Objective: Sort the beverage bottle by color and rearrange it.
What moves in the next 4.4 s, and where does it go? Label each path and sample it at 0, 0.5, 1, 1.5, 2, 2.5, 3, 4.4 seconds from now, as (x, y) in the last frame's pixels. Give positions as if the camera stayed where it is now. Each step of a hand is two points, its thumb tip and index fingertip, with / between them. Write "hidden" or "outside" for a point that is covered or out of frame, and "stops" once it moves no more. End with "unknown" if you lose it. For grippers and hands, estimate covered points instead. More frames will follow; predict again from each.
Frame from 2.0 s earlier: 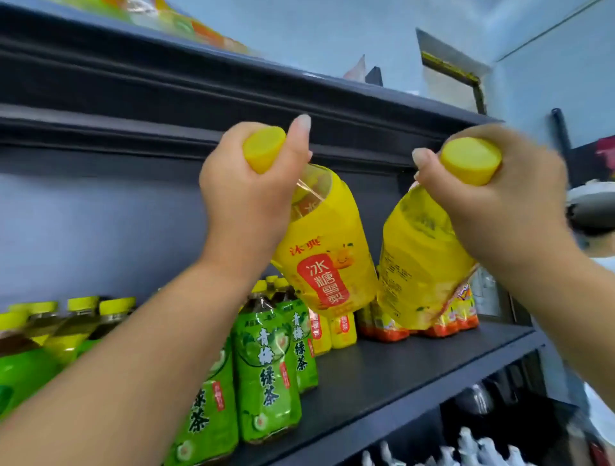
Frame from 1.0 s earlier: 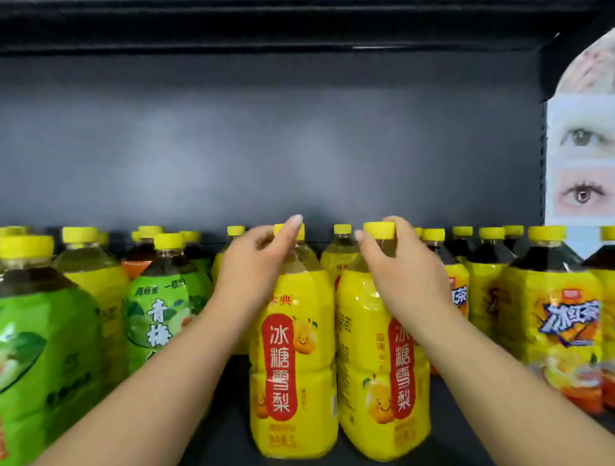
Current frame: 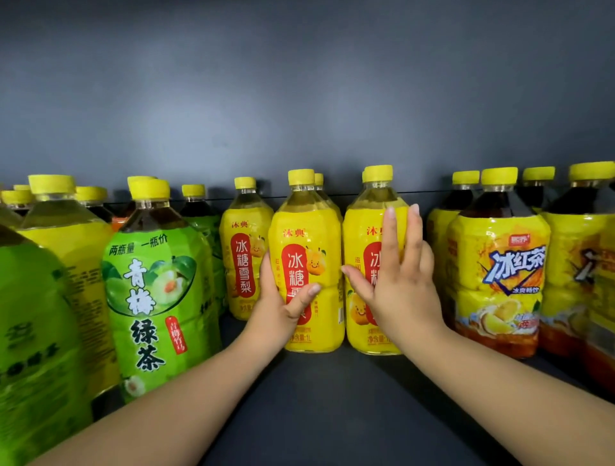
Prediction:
yellow pear drink bottle: (378, 269) (363, 224) stops
yellow pear drink bottle: hidden hidden (11, 231) (11, 231) (31, 233) outside hidden (285, 380)
yellow pear drink bottle: (69, 283) (69, 283) (69, 283) (69, 283) (68, 246) (12, 180) outside (465, 367)
left hand: (328, 277)/(282, 238) (234, 221)/(251, 207) outside outside (48, 174)/(51, 201) outside unknown
right hand: (346, 249)/(386, 213) (305, 216)/(338, 165) outside outside (20, 175)/(51, 199) outside unknown

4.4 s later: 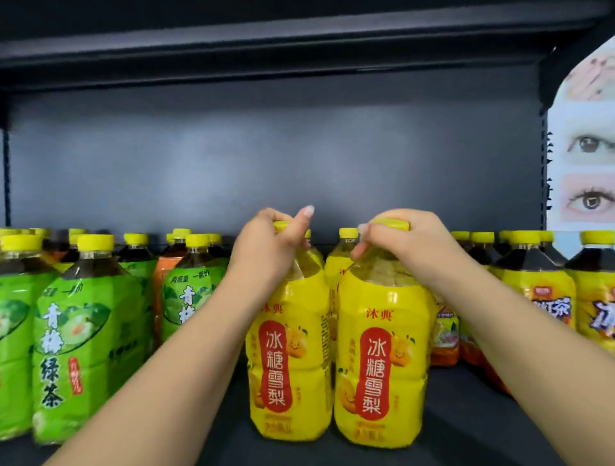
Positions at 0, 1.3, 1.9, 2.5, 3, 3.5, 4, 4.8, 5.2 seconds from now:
yellow pear drink bottle: (289, 346) (282, 336) (266, 326) (237, 306) (236, 293) stops
yellow pear drink bottle: (383, 346) (378, 323) (378, 323) (378, 323) (378, 323) (378, 323) (370, 324) (360, 309) (357, 313)
green plum tea bottle: (195, 298) (202, 319) (147, 338) (150, 334) (152, 331) (155, 338) stops
left hand: (310, 202)/(301, 229) (213, 306)/(158, 287) (181, 361)/(108, 319) (192, 329)/(100, 316) (187, 330)/(97, 302) (183, 327)/(106, 303) (302, 384)/(295, 354) (325, 414)/(312, 394) (156, 376)/(160, 356)
right hand: (353, 222)/(352, 244) (269, 341)/(327, 287) (248, 349)/(303, 297) (230, 323)/(262, 296) (233, 311)/(253, 310) (244, 296)/(267, 280) (337, 366)/(397, 304) (352, 343)/(365, 311) (306, 319)/(339, 285)

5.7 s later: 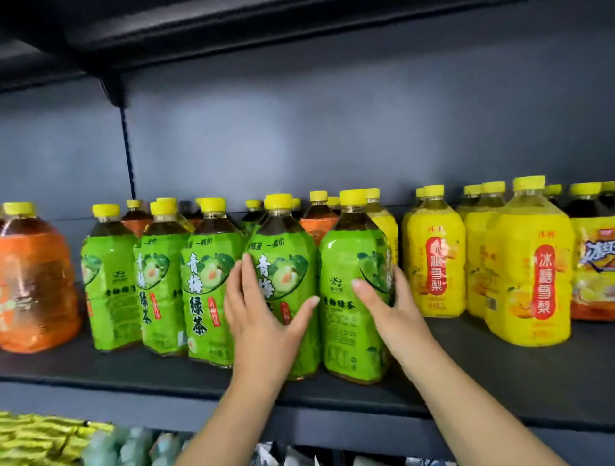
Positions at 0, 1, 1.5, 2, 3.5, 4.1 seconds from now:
yellow pear drink bottle: hidden hidden (142, 219) (169, 223) (78, 60) outside
yellow pear drink bottle: hidden hidden (162, 235) (161, 234) (175, 55) outside
left hand: (321, 297)/(248, 250) (135, 184)/(141, 206) (156, 201)/(175, 214) (168, 210)/(170, 212) outside outside
right hand: (347, 277)/(377, 252) (171, 185)/(209, 205) (174, 176)/(194, 196) (146, 212)/(151, 223) outside unknown

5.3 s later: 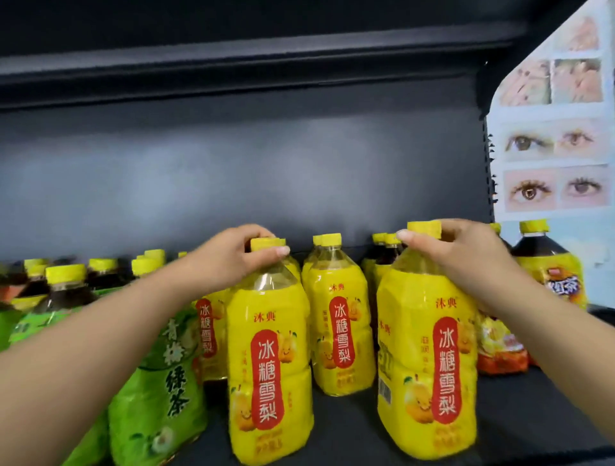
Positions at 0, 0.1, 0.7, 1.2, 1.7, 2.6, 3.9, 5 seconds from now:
yellow pear drink bottle: (269, 360) (269, 357) (256, 353) (275, 327) (267, 327) stops
yellow pear drink bottle: (427, 354) (425, 347) (403, 352) (372, 352) (372, 349) (290, 361) (196, 333) (166, 336)
green plum tea bottle: (159, 375) (159, 375) (159, 375) (159, 375) (159, 375) (133, 390) outside (191, 368)
left hand: (290, 246)/(282, 251) (281, 242)/(278, 242) (276, 342)/(235, 299) (282, 315)/(263, 289) (205, 376)/(147, 328) (174, 412)/(91, 380) outside (21, 396)/(57, 366)
right hand: (392, 228)/(407, 242) (392, 228)/(396, 244) (415, 389)/(413, 305) (384, 390)/(387, 311) (380, 385)/(385, 311) (295, 403)/(309, 314) (183, 338)/(240, 309) (99, 324)/(140, 274)

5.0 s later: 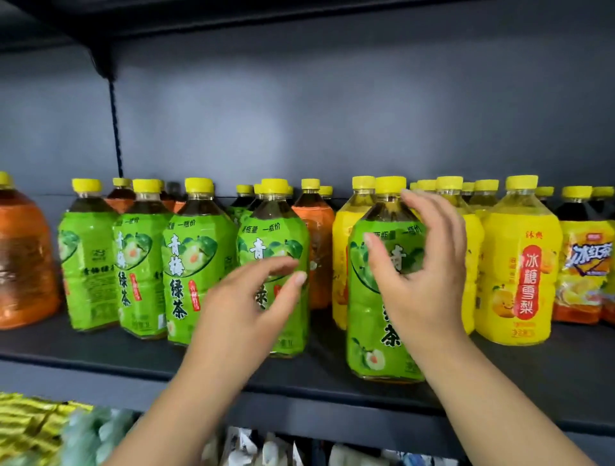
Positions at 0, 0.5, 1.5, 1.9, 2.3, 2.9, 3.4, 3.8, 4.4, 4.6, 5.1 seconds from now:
yellow and red iced tea bottle: hidden hidden (201, 226) (193, 220) (176, 107) (169, 29) outside (485, 11) outside outside outside
orange jasmine tea bottle: (314, 245) (317, 245) (321, 245) (311, 230) (316, 129) (349, 4) outside hidden outside outside outside
left hand: (311, 278)/(311, 261) (219, 195)/(219, 182) (218, 196)/(215, 197) (210, 182)/(193, 178) (158, 14)/(151, 24) outside outside outside outside outside outside
right hand: (364, 227)/(390, 186) (255, 190)/(262, 185) (293, 203)/(305, 198) (273, 177)/(301, 186) (298, 32)/(303, 33) outside unknown

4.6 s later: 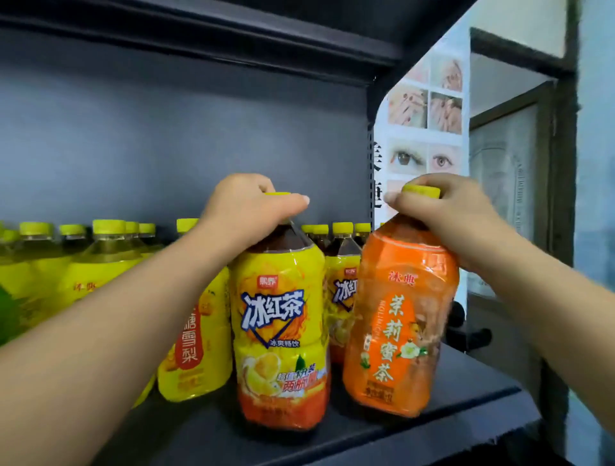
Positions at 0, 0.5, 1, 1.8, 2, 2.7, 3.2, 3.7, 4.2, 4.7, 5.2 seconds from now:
yellow and red iced tea bottle: (281, 327) (292, 328) (303, 327) (283, 304) (285, 304) hidden hidden hidden hidden hidden hidden
orange jasmine tea bottle: (402, 309) (366, 317) (396, 317) (447, 306) (432, 302) (398, 375) hidden hidden hidden hidden hidden
left hand: (315, 198)/(275, 211) (307, 227)/(287, 247) (329, 330)/(282, 302) (292, 297)/(252, 285) (293, 295)/(262, 285) (483, 439)/(337, 347) unknown
right hand: (376, 193)/(395, 202) (339, 217)/(338, 230) (396, 314)/(398, 266) (482, 319)/(428, 299) (459, 310)/(412, 291) (483, 377)/(345, 345) unknown

